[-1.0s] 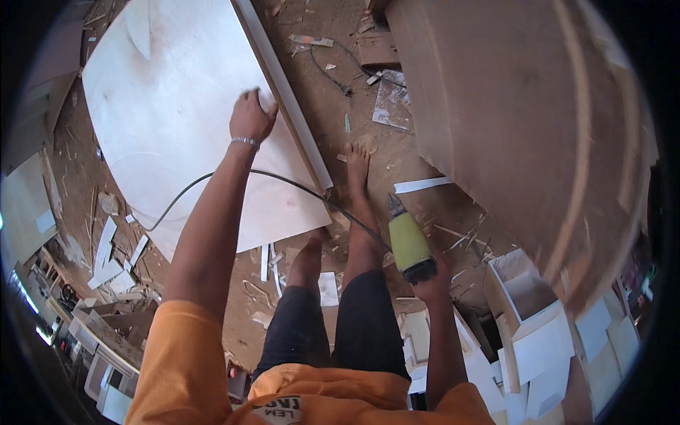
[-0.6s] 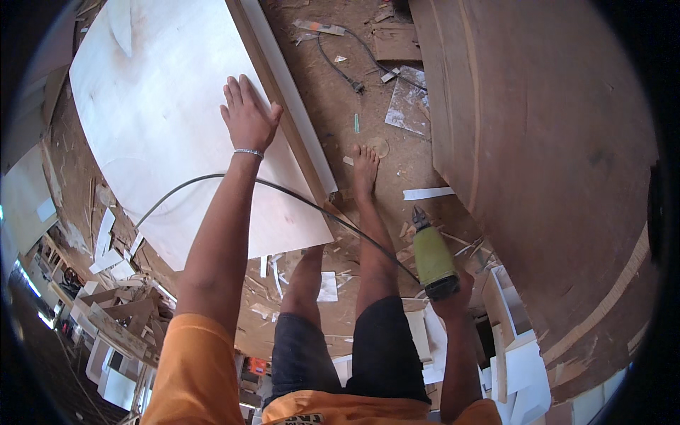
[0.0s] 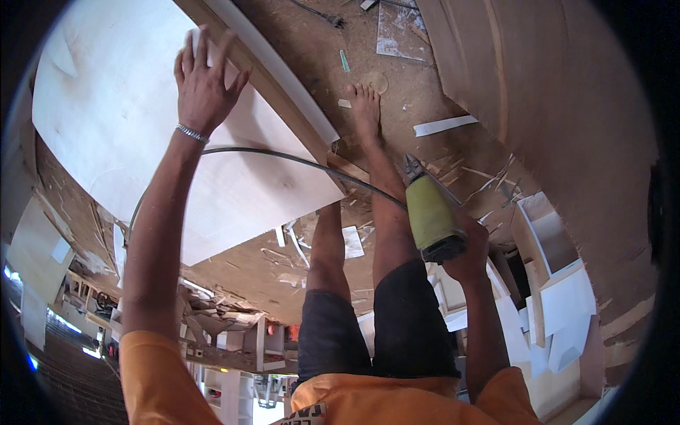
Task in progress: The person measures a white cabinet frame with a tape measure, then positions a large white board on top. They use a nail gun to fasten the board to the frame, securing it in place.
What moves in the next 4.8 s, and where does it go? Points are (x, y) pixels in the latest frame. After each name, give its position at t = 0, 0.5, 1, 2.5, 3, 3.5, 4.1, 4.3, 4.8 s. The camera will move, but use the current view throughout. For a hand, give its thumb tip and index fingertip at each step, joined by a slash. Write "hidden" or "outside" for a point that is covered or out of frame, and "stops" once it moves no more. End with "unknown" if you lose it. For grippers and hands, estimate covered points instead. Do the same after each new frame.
green pneumatic nail gun: (431, 215) (425, 209) (344, 147) (270, 96) (308, 122) (313, 132) (349, 196) (321, 176) (329, 176)
large white plywood board: (170, 127) (169, 118) (153, 117) (177, 128) stops
left hand: (245, 73)/(223, 44) (233, 86)/(242, 70) (207, 54)/(213, 41) (208, 18)/(208, 16) (200, 19)/(196, 20) (197, 18)/(198, 18) (204, 28)/(203, 18) (270, 78)/(260, 74) (282, 80)/(264, 86)
right hand: (428, 238)/(441, 204) (420, 232)/(436, 194) (379, 176)/(371, 112) (277, 135)/(279, 97) (295, 164)/(313, 146) (300, 172)/(319, 150) (337, 227)/(354, 197) (324, 215)/(336, 187) (322, 201)/(332, 194)

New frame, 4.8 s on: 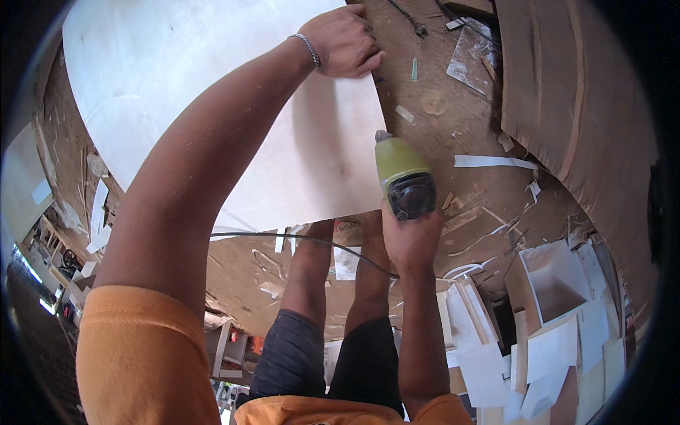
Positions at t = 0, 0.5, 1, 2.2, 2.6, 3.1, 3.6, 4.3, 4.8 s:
green pneumatic nail gun: (403, 173) (399, 172) (438, 182) hidden hidden hidden hidden hidden hidden
large white plywood board: (212, 85) (212, 85) (212, 85) (212, 85) (212, 85) (212, 85) (237, 24) outside hidden
left hand: (386, 54)/(358, 54) (381, 54)/(353, 55) (378, 52)/(372, 21) outside outside outside (79, 59)/(73, 81) (48, 88)/(47, 106) unknown
right hand: (388, 199)/(398, 194) (382, 206)/(399, 190) (414, 210)/(423, 203) unknown

